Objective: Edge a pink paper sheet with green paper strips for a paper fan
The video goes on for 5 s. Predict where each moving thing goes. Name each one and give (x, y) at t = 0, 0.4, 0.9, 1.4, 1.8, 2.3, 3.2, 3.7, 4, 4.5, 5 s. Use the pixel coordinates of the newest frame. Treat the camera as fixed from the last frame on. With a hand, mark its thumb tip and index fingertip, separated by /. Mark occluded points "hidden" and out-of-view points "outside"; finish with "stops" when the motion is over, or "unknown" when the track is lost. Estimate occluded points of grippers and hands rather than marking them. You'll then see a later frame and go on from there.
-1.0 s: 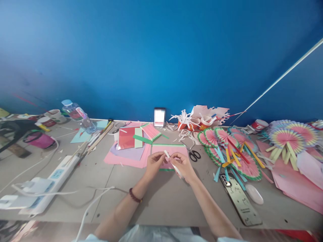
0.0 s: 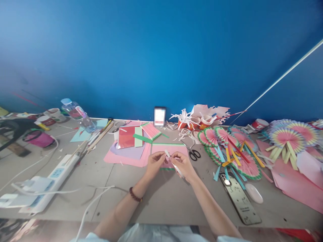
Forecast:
left hand: (167, 154)/(168, 156) (168, 154)/(168, 156) (168, 155)/(169, 156) (169, 155)/(168, 157) (170, 156)/(169, 157) (164, 151)/(165, 154) (157, 146)/(158, 148) (157, 147)/(157, 151) (157, 147)/(156, 151) (158, 147)/(157, 151) (164, 151)/(167, 152)

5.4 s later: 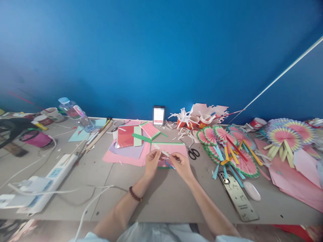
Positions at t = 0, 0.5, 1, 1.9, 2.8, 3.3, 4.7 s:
roll of white double-sided tape: (172, 162) (170, 160) (171, 162) (172, 164) (172, 165) (173, 167) (174, 168)
left hand: (162, 150)/(165, 153) (167, 153)/(169, 154) (170, 156)/(170, 153) (168, 157)/(170, 155) stops

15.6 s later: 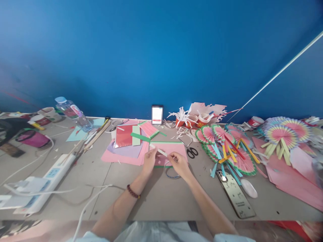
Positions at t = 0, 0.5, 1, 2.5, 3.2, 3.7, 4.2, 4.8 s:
left hand: (159, 147)/(163, 150) (166, 151)/(166, 155) stops
right hand: (169, 155)/(169, 160) (169, 156)/(168, 158) (170, 156)/(169, 158) (169, 156)/(169, 159) (169, 156)/(168, 158) (169, 156)/(169, 153) stops

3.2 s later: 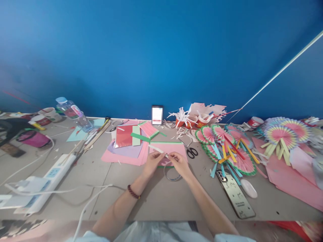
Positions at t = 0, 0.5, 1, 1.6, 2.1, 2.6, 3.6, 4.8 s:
roll of white double-sided tape: (173, 171) (172, 171) (172, 171) (171, 166) (169, 157) (169, 159) (168, 151) (178, 144)
strip of white tape: hidden hidden hidden (156, 145) (154, 145) (158, 147) (157, 149) (150, 150)
left hand: (166, 153)/(167, 155) (164, 151)/(165, 154) (164, 150)/(164, 155) (165, 152)/(164, 155) (163, 149)/(162, 153) (166, 152)/(163, 157) (167, 156)/(168, 154) (167, 159)/(169, 160)
right hand: (169, 156)/(168, 158) (169, 156)/(169, 154) (168, 156)/(168, 155) (169, 156)/(168, 153) (169, 156)/(169, 148) (167, 157)/(167, 158) (171, 157)/(168, 156) (180, 148)/(179, 149)

